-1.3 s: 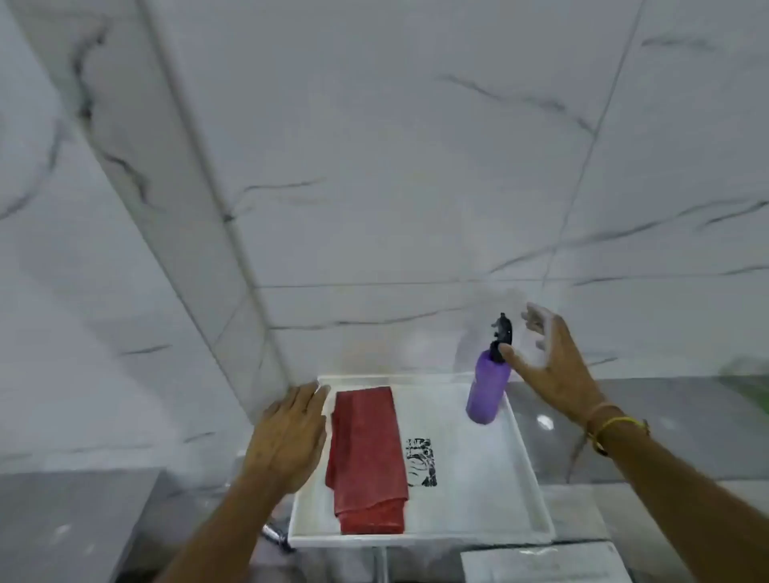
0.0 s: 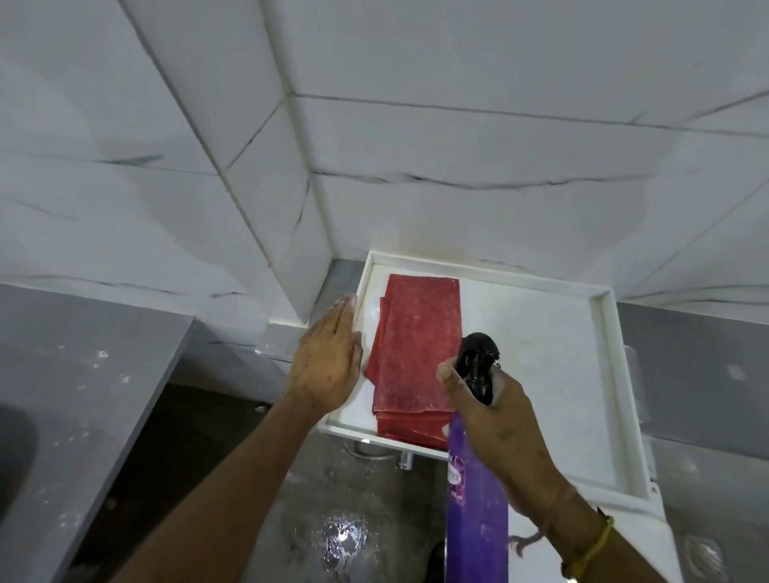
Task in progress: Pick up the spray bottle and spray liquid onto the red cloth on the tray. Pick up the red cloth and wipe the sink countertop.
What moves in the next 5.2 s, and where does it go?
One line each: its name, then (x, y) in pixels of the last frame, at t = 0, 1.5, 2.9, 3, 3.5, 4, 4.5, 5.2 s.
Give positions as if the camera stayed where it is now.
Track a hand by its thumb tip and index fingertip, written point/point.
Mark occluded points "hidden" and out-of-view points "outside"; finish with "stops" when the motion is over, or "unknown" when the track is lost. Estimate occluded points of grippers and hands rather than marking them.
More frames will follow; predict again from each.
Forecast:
purple spray bottle: (477, 475) (605, 336) (615, 295) (615, 295) (615, 295) hidden hidden hidden
red cloth: (416, 355) (416, 355) (416, 355) (416, 359) (365, 360) outside (98, 363) (85, 367)
left hand: (364, 332)/(351, 296) (360, 332)/(347, 302) (372, 344)/(356, 309) (374, 345)/(357, 306) (257, 383)/(265, 347) outside outside outside
right hand: (448, 367)/(446, 380) (660, 229)/(644, 221) (426, 295)/(461, 297) (424, 301)/(453, 306) (397, 336)/(386, 312) (23, 321)/(60, 315) (57, 364)/(74, 317) (31, 419)/(5, 395)

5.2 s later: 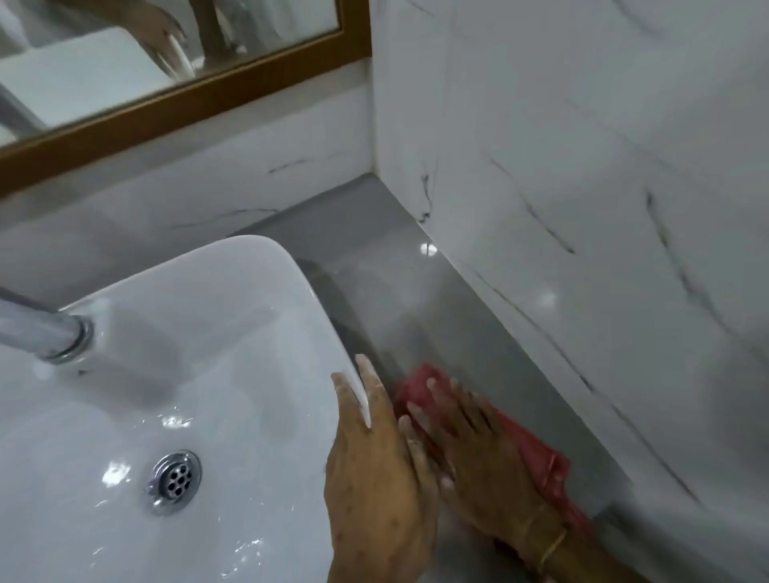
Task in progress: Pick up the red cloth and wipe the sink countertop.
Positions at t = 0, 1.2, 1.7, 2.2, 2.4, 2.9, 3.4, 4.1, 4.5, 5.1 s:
red cloth: (499, 447) (532, 507) outside outside outside outside outside outside outside outside
right hand: (424, 453)/(414, 400) (503, 516)/(510, 459) unknown

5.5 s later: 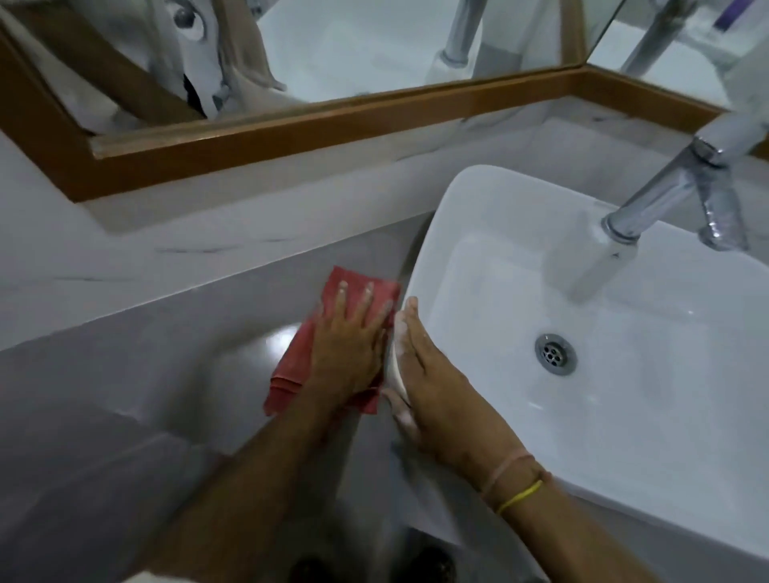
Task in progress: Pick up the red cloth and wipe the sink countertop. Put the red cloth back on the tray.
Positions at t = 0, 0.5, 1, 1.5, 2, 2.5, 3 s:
red cloth: (336, 346) (306, 338) (335, 400) (309, 412) (299, 482) outside hidden
left hand: (387, 340)/(384, 298) (349, 317)/(343, 283) (324, 342)/(288, 321) (300, 356)/(299, 334) (314, 403)/(332, 362) outside unknown
right hand: (388, 379)/(403, 310) (388, 389)/(403, 317) (379, 479)/(381, 421) (332, 472)/(366, 435) (284, 535)/(305, 493) outside unknown

